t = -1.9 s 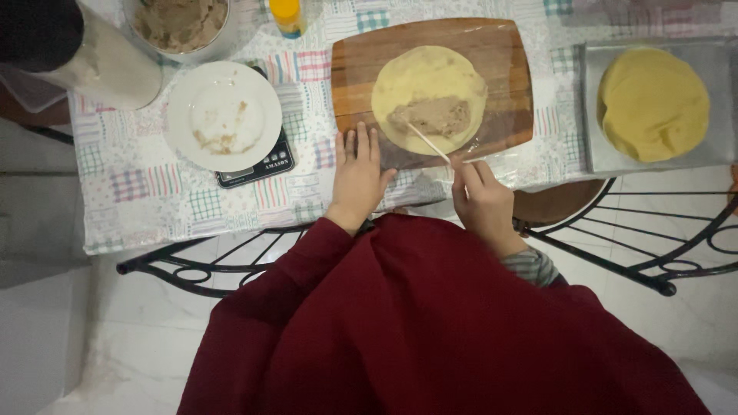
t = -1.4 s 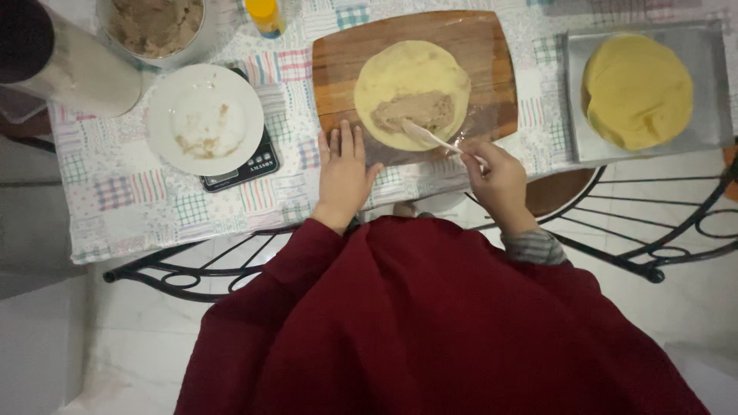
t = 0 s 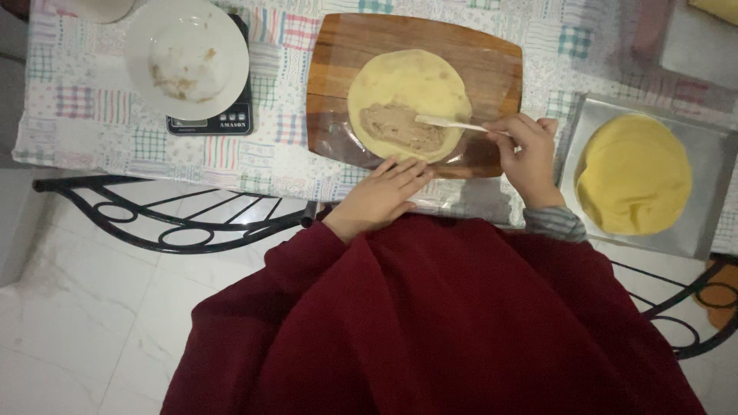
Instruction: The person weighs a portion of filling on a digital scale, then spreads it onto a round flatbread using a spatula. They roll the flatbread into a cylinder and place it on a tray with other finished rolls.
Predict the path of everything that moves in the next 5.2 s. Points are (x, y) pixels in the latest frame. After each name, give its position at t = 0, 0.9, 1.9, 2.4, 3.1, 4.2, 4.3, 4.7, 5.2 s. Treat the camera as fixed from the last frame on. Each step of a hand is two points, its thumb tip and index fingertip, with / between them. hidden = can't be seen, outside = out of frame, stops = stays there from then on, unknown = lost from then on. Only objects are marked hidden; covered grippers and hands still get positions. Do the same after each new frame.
white spatula: (454, 124) (435, 115) (415, 127) (402, 133) (353, 132) (410, 140) (426, 148) (435, 151) (463, 120)
left hand: (412, 206)/(431, 172) (403, 53)/(403, 17) (390, 31)/outside (347, 131)/(320, 63) (339, 152)/(312, 88) (336, 145)/(313, 82) (336, 144)/(314, 80) (343, 145)/(320, 83) (368, 175)/(388, 139)
right hand: (492, 132)/(489, 129) (470, 125)/(465, 119) (448, 145)/(446, 141) (421, 156)/(425, 152) (361, 163)/(367, 155) (410, 177)/(416, 176) (424, 183)/(432, 182) (442, 185)/(448, 181) (493, 143)/(491, 135)

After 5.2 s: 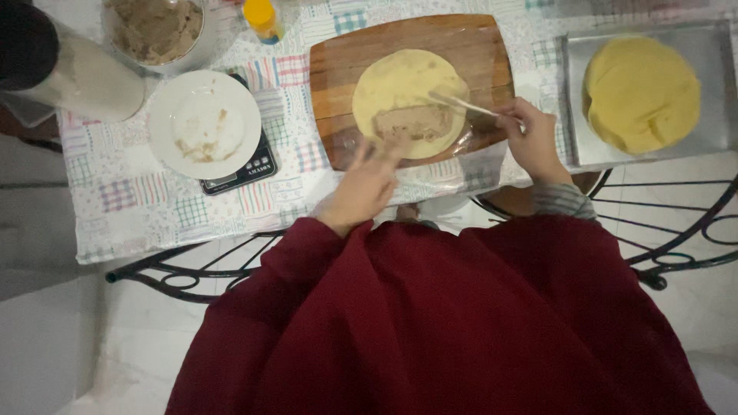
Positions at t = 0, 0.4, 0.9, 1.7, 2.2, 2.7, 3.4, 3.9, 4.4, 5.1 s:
white spatula: (467, 106) (460, 113) (458, 143) (440, 125) (417, 123) (433, 105) (421, 110) (456, 120) (476, 124) (482, 123)
left hand: (394, 181)/(403, 142) (415, 194)/(441, 153) (418, 197)/(438, 154) stops
right hand: (501, 118)/(497, 112) (500, 118)/(491, 116) (496, 145)/(491, 141) (480, 123)/(473, 119) (454, 121)/(451, 117) (478, 111)/(470, 104) (453, 109)/(448, 109) (497, 129)/(487, 124) (509, 128)/(504, 125) (520, 134)/(515, 125)

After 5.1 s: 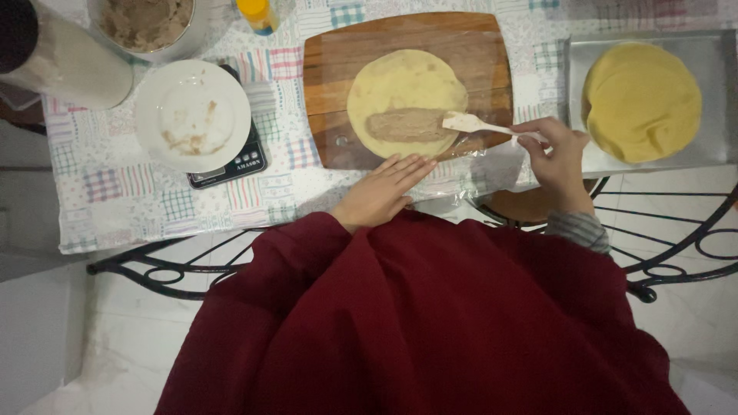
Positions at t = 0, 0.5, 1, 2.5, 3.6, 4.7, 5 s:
white spatula: (482, 126) (465, 138) (480, 132) (404, 132) (402, 128) (504, 119) (519, 106)
left hand: (412, 199)/(432, 161) (412, 199)/(432, 162) (412, 199)/(432, 161) (343, 166)/(309, 116) (352, 164)/(315, 114) (358, 151)/(319, 114) (343, 157)/(303, 121)
right hand: (521, 139)/(516, 130) (508, 147)/(498, 141) (523, 134)/(516, 129) (401, 158)/(404, 153) (418, 161)/(414, 152) (534, 146)/(532, 138) (548, 136)/(544, 125)

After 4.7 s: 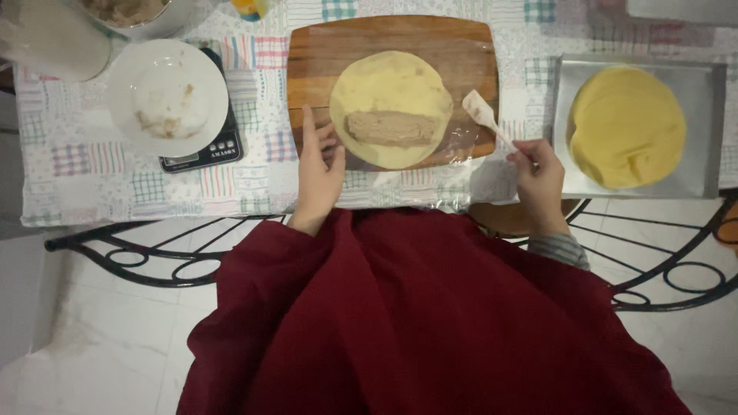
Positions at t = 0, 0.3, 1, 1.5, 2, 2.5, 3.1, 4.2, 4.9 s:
white spatula: (492, 124) (508, 113) (495, 55) (509, 57) stops
yellow flatbread: (391, 110) (391, 110) (391, 110) (397, 112) (398, 113) (397, 108) (398, 102) (423, 90) (419, 101)
left hand: (341, 148)/(301, 107) (324, 153)/(283, 114) (343, 138)/(304, 102) (345, 133)/(310, 99) (347, 129)/(309, 100) (347, 127)/(316, 97) (352, 136)/(331, 99) (469, 77)/(533, 57) (446, 78)/(509, 54)
right hand: (518, 156)/(517, 148) (532, 147)/(529, 136) (492, 77)/(495, 61) (354, 95)/(338, 92) (349, 98)/(349, 96) (356, 93)/(353, 95) (375, 98)/(363, 96) (473, 123)/(479, 120) (460, 139)/(465, 130)

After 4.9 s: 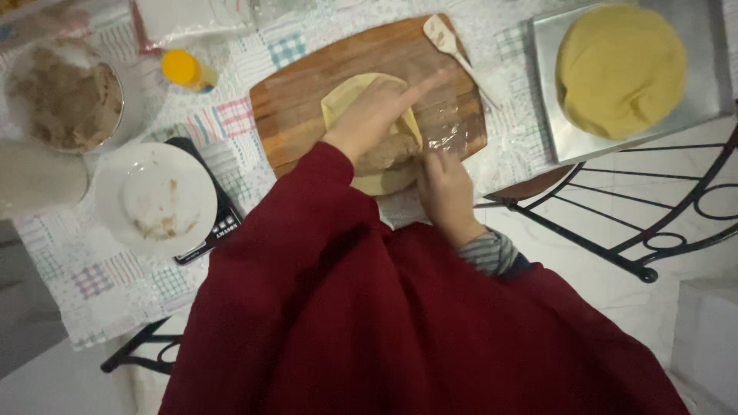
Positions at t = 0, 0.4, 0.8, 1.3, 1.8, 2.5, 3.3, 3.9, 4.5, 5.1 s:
yellow flatbread: (375, 129) (374, 131) (376, 133) (374, 134) (377, 138) (374, 127) (380, 112) stops
left hand: (390, 107)/(444, 71) (397, 125)/(416, 59) (325, 145)/(303, 94) (340, 196)/(326, 149) (350, 198)/(351, 151) (362, 183)/(357, 147) (351, 131)/(339, 68) (377, 140)/(375, 78) (375, 146)/(374, 89) (355, 147)/(335, 90)
right hand: (422, 167)/(423, 158) (437, 183)/(430, 154) (425, 148)/(429, 115) (426, 183)/(422, 170) (422, 173)/(421, 170) (422, 151)/(423, 149) (417, 110)/(418, 104) (413, 112)/(408, 109) (390, 143)/(382, 121) (410, 143)/(402, 108)

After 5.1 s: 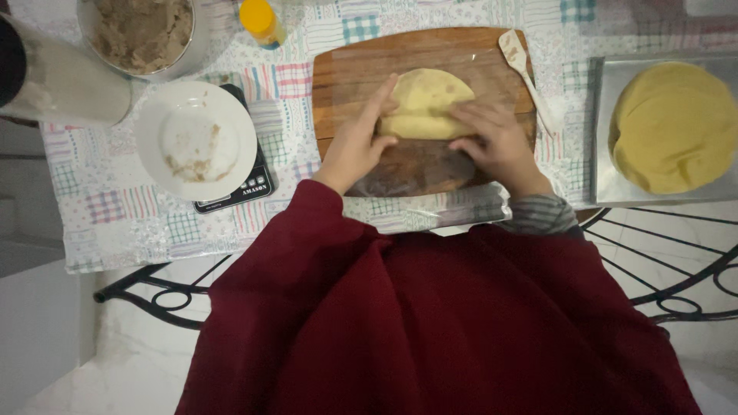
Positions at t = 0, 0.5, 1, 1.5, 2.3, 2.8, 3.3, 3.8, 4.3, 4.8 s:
yellow flatbread: (426, 107) (427, 106) (426, 105) (422, 100) (416, 101) (418, 99) (419, 95) stops
left hand: (396, 140)/(394, 78) (414, 143)/(424, 85) (408, 139)/(414, 73) (406, 126)/(397, 58) (402, 120)/(366, 63) (406, 122)/(396, 55) (402, 120)/(394, 35) (411, 114)/(410, 41) (412, 95)/(395, 25) (372, 143)/(313, 92)
right hand: (452, 147)/(453, 111) (452, 141)/(452, 117) (451, 143)/(452, 111) (457, 118)/(445, 99) (451, 110)/(447, 85) (448, 108)/(445, 79) (446, 109)/(443, 74) (450, 109)/(451, 78) (444, 95)/(440, 71) (471, 105)/(484, 80)

